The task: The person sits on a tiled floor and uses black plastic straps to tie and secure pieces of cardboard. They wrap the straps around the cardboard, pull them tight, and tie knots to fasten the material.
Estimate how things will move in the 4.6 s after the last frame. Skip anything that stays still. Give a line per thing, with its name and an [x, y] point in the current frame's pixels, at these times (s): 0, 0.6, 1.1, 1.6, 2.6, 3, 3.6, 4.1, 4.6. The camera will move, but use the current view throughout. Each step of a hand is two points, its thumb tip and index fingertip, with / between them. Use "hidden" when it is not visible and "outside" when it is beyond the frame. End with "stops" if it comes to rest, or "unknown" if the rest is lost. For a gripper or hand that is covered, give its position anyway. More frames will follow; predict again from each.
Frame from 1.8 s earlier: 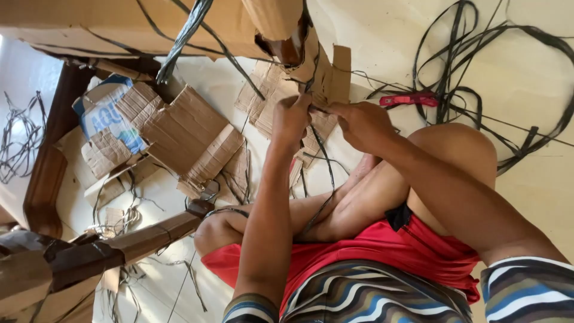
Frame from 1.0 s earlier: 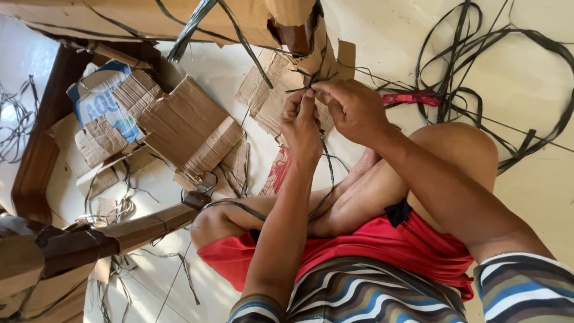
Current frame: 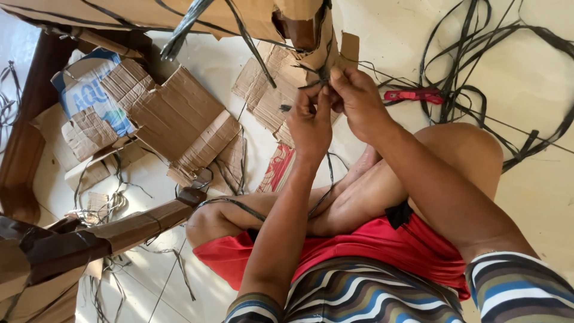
brown cardboard wrapping piece: [344, 54] [344, 54] [344, 54] [344, 54] [340, 70] [335, 70] [338, 63] [336, 67] [343, 65]
left hand: [328, 89]/[330, 87] [314, 97]/[314, 110] [297, 148]/[287, 141] [285, 157]/[281, 149] [346, 98]/[345, 98] [330, 109]/[329, 117] [316, 101]/[317, 105] [317, 102]/[313, 98] [328, 117]/[318, 110]
right hand: [332, 71]/[328, 83] [342, 32]/[348, 33] [368, 47]/[361, 47] [337, 94]/[326, 95] [352, 63]/[354, 55] [347, 50]/[333, 63] [338, 69]/[335, 44] [309, 81]/[323, 58] [302, 91]/[325, 55]

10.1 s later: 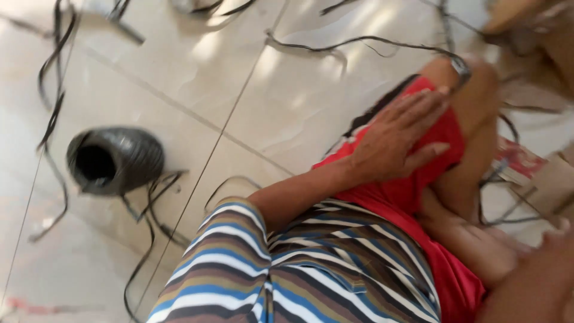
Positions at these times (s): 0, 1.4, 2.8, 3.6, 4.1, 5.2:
black plastic strap: [368, 39] outside outside outside outside outside
left hand: [443, 151]/[448, 105] outside outside outside [573, 199]/[557, 198] [572, 219]/[562, 217]

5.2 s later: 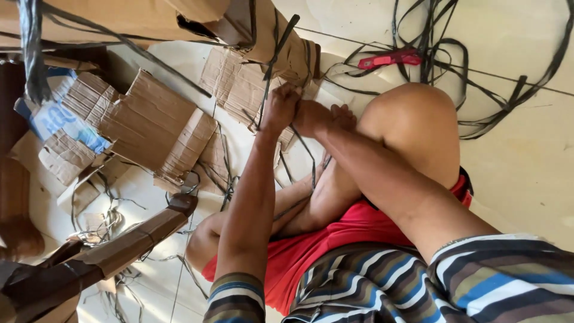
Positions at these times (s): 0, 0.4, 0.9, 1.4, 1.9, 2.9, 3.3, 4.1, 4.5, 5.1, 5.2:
black plastic strap: [306, 79] [305, 83] [305, 86] [301, 91] [305, 92] [309, 93] [304, 90] [305, 86] [303, 87] [305, 83] [307, 83]
left hand: [299, 93]/[300, 96] [299, 90]/[301, 96] [301, 99]/[303, 102] [287, 103]/[286, 94] [300, 91]/[300, 96] [309, 94]/[307, 102] [305, 88]/[308, 91] [305, 93]/[307, 94] [304, 93]/[307, 95] [305, 91]/[305, 98] [306, 90]/[309, 94]
right hand: [293, 115]/[301, 113] [304, 122]/[314, 120] [298, 89]/[298, 90] [300, 93]/[302, 98] [306, 101]/[301, 104] [315, 94]/[316, 97] [310, 89]/[303, 86] [313, 75]/[307, 78] [309, 47]/[311, 49] [313, 40]/[315, 47] [320, 46]/[315, 44]

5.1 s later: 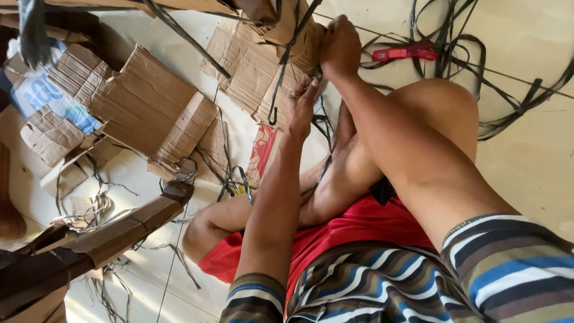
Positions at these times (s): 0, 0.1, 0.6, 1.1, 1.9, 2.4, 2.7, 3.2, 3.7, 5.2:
black plastic strap: [317, 73] [319, 73] [320, 72] [320, 75] [325, 70] [319, 68] [320, 72] [318, 73] [316, 71] [323, 83]
left hand: [317, 80]/[317, 88] [318, 80]/[321, 84] [317, 83]/[322, 77] [319, 83]/[324, 80] [309, 83]/[306, 91] [293, 80]/[299, 80] [292, 69]/[289, 72] [285, 120]/[286, 95] [242, 133]/[236, 121] [322, 76]/[326, 80]
right hand: [329, 26]/[330, 34] [335, 33]/[330, 31] [338, 33]/[333, 32] [333, 66]/[330, 76] [352, 45]/[340, 42] [337, 58]/[340, 61] [332, 59]/[344, 65] [340, 46]/[345, 48] [338, 43]/[343, 50] [336, 93]/[332, 80]

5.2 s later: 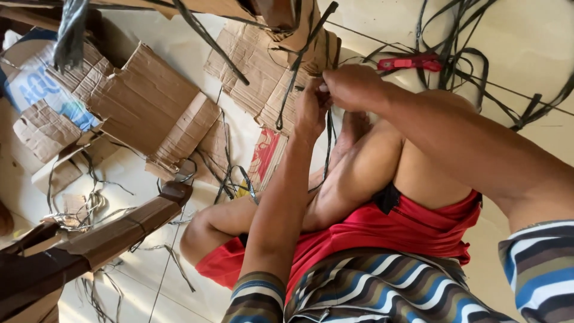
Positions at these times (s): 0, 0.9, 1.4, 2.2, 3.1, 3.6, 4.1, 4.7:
black plastic strap: [325, 87] [329, 87] [323, 80] [319, 85] [324, 78] [324, 78] [323, 74] [326, 88]
left hand: [324, 80]/[327, 84] [325, 85]/[328, 91] [328, 86]/[329, 90] [318, 86]/[325, 90] [323, 83]/[317, 87] [324, 82]/[322, 98] [316, 88]/[321, 97] [304, 113]/[266, 98]
right hand: [337, 98]/[333, 85] [358, 85]/[354, 92] [330, 71]/[342, 74] [319, 82]/[331, 93] [326, 71]/[322, 75] [338, 61]/[331, 60] [347, 35]/[331, 31] [354, 19]/[347, 19]

